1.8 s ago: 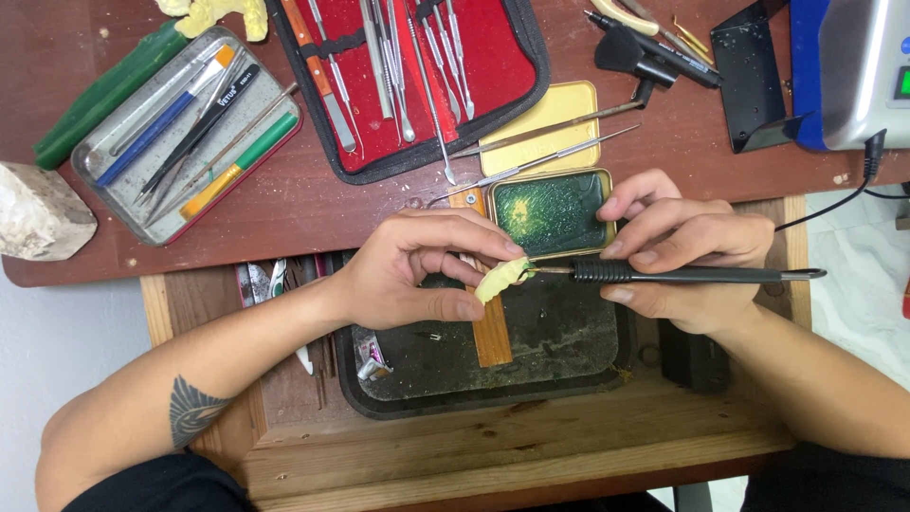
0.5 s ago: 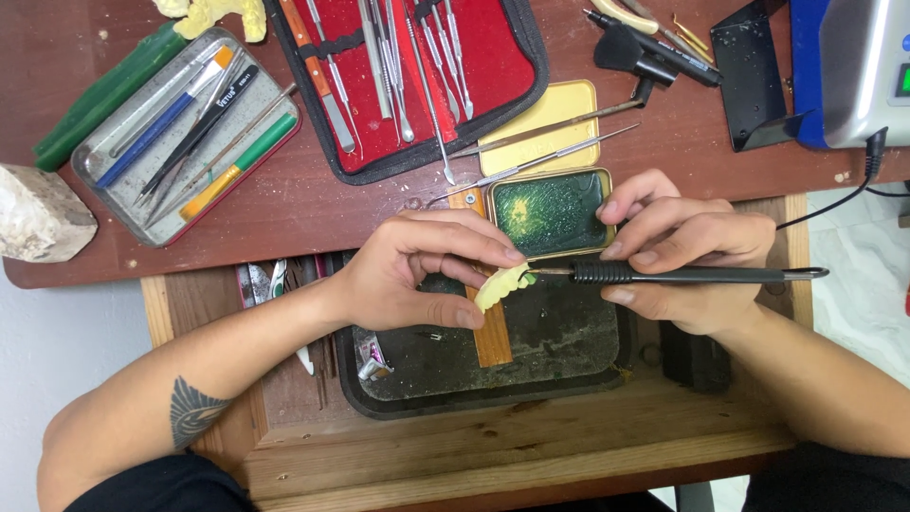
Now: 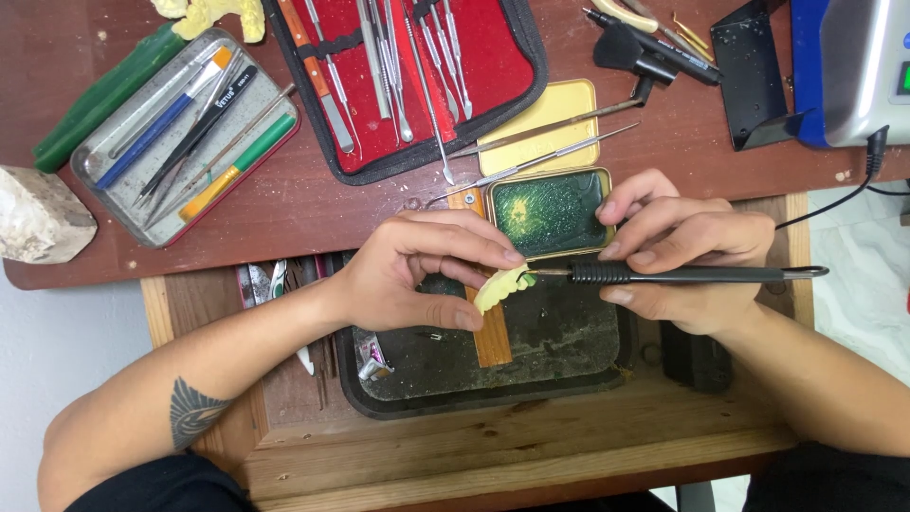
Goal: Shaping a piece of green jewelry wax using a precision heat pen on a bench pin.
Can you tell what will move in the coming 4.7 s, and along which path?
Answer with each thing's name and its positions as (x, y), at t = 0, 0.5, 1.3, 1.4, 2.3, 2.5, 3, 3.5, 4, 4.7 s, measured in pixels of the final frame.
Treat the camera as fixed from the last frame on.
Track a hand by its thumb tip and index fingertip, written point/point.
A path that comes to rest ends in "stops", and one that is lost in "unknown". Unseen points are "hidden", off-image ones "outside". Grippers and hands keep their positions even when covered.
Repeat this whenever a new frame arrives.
yellow dental model with green wax: (503, 286) (505, 288) (505, 287) (505, 287) (506, 293) (499, 280) (495, 269) (491, 277) (488, 267) (487, 260)
black corded heat pen: (680, 273) (680, 274) (681, 274) (681, 274) (696, 246) (701, 221) (695, 240) (685, 236) stops
left hand: (477, 323)/(512, 263) (478, 327)/(512, 264) (477, 326)/(513, 265) (477, 326)/(513, 265) (481, 349)/(510, 256) (491, 337)/(499, 245) (499, 317)/(496, 242) (501, 309)/(499, 261) (496, 297)/(485, 257) (492, 287)/(481, 243)
right hand: (607, 299)/(639, 272) (609, 300)/(641, 273) (608, 299)/(640, 272) (610, 301)/(641, 272) (630, 268)/(655, 223) (622, 222)/(645, 197) (607, 209)/(629, 205) (595, 208)/(622, 206) stops

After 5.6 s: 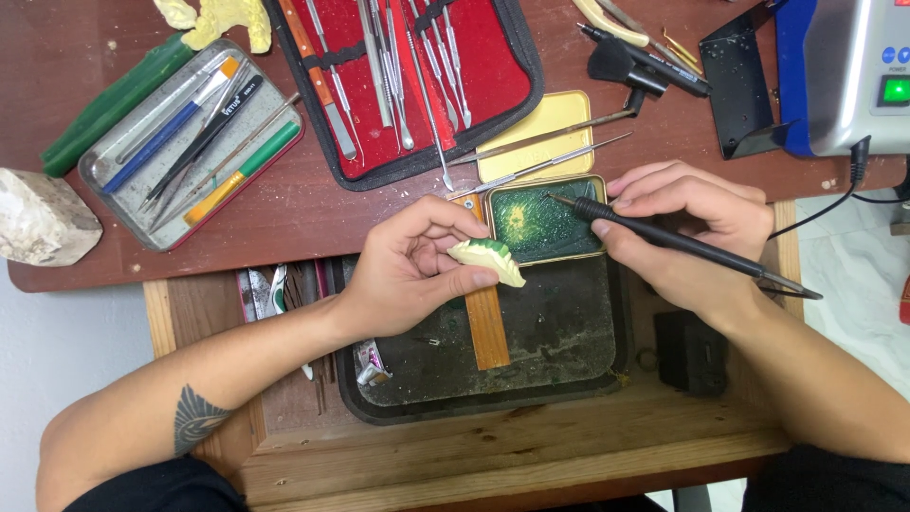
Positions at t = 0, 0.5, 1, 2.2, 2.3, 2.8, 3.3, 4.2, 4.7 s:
yellow dental model with green wax: (488, 259) (475, 241) (480, 254) (485, 259) (484, 261) (492, 270) stops
black corded heat pen: (678, 243) (681, 245) (679, 243) (679, 242) (679, 242) (682, 263) (666, 272) (662, 267) (663, 263)
left hand: (487, 281)/(480, 234) (475, 258)/(470, 214) (481, 276)/(482, 229) (484, 280)/(485, 234) (484, 281)/(482, 237) (491, 293)/(481, 256) (489, 297)/(472, 257) (490, 292)/(483, 253) (483, 289)/(486, 248)
right hand: (593, 215)/(620, 216) (594, 217)/(622, 218) (593, 216)/(619, 216) (595, 216)/(621, 216) (595, 217)/(622, 217) (616, 275)/(643, 246) (597, 298)/(623, 270) stops

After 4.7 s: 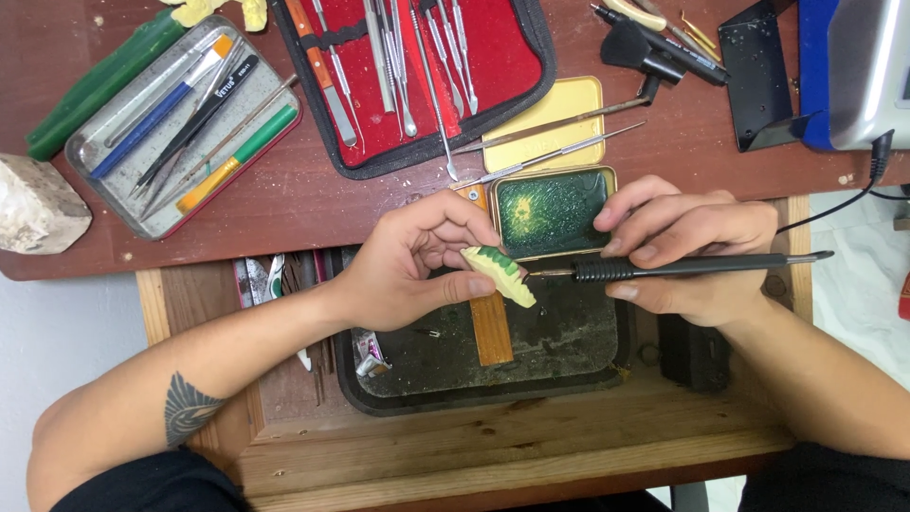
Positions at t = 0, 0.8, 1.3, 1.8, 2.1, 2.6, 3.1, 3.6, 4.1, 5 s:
yellow dental model with green wax: (500, 273) (498, 278) (498, 278) (498, 279) (499, 279) (498, 279) (497, 280) (498, 280) (499, 282) (510, 290)
left hand: (490, 289)/(493, 247) (488, 286)/(499, 249) (486, 288)/(499, 249) (488, 288)/(499, 250) (487, 287)/(498, 250) (488, 288)/(499, 250) (487, 289)/(497, 251) (487, 290)/(499, 251) (488, 292)/(496, 252) (489, 307)/(485, 265)
right hand: (611, 298)/(641, 266) (604, 305)/(629, 274) (602, 305)/(625, 273) (603, 305)/(626, 272) (602, 304)/(625, 272) (601, 302)/(627, 269) (603, 303)/(626, 271) (602, 302)/(628, 269) (604, 303)/(629, 270) (605, 312)/(631, 281)

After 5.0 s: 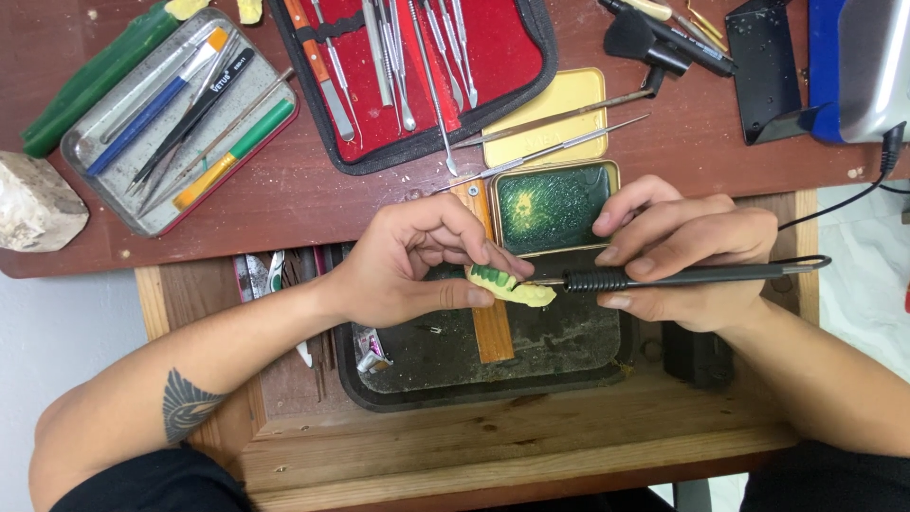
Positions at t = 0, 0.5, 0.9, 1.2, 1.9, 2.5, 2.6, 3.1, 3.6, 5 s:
yellow dental model with green wax: (509, 287) (510, 287) (510, 287) (511, 288) (510, 289) (511, 289) (510, 289) (511, 291) (511, 291) (492, 248)
black corded heat pen: (674, 276) (673, 275) (674, 277) (674, 277) (675, 275) (677, 272) (677, 272) (677, 271) (678, 270) (693, 228)
left hand: (488, 305)/(484, 262) (487, 306)/(483, 263) (489, 306)/(485, 263) (490, 305)/(484, 264) (489, 305)/(485, 263) (489, 307)/(484, 265) (489, 308)/(485, 265) (488, 309)/(483, 266) (489, 309)/(484, 267) (483, 257)/(485, 226)
right hand: (606, 310)/(633, 279) (606, 310)/(632, 279) (607, 311)/(633, 280) (609, 311)/(636, 280) (609, 309)/(635, 278) (608, 304)/(638, 272) (608, 304)/(638, 274) (607, 303)/(639, 273) (607, 303)/(640, 273) (607, 197)/(638, 202)

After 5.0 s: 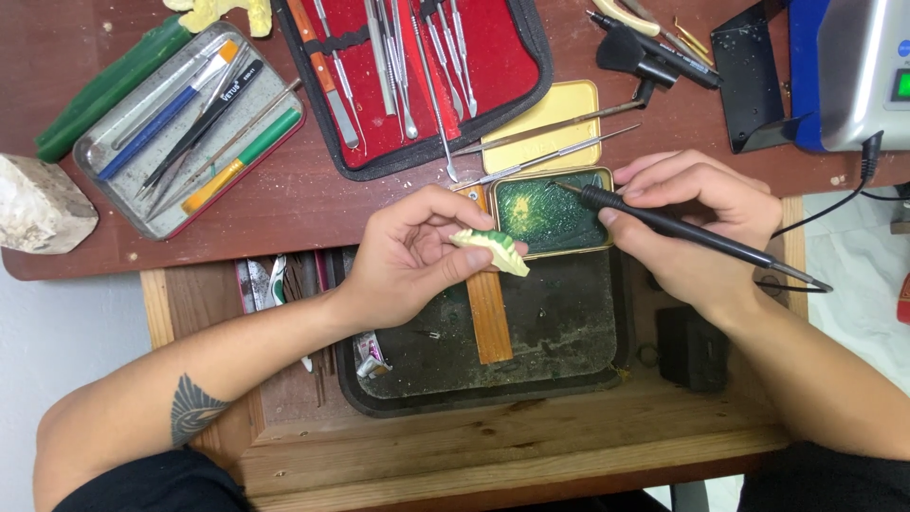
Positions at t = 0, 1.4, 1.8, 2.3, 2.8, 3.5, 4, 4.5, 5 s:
black corded heat pen: (682, 230) (686, 229) (687, 229) (685, 227) (686, 227) (686, 226) (686, 227) (691, 227) (681, 258)
left hand: (483, 258)/(485, 228) (487, 263)/(484, 223) (492, 270)/(490, 225) (492, 275)/(490, 236) (496, 275)/(495, 235) (497, 273)/(498, 232) (497, 275)/(500, 235) (496, 276)/(494, 242) (496, 284)/(486, 253)
right hand: (601, 202)/(631, 206) (606, 202)/(637, 206) (605, 200)/(638, 205) (605, 199)/(636, 206) (605, 199)/(636, 206) (606, 197)/(635, 205) (602, 198)/(633, 204) (608, 197)/(637, 204) (614, 280)/(641, 252)

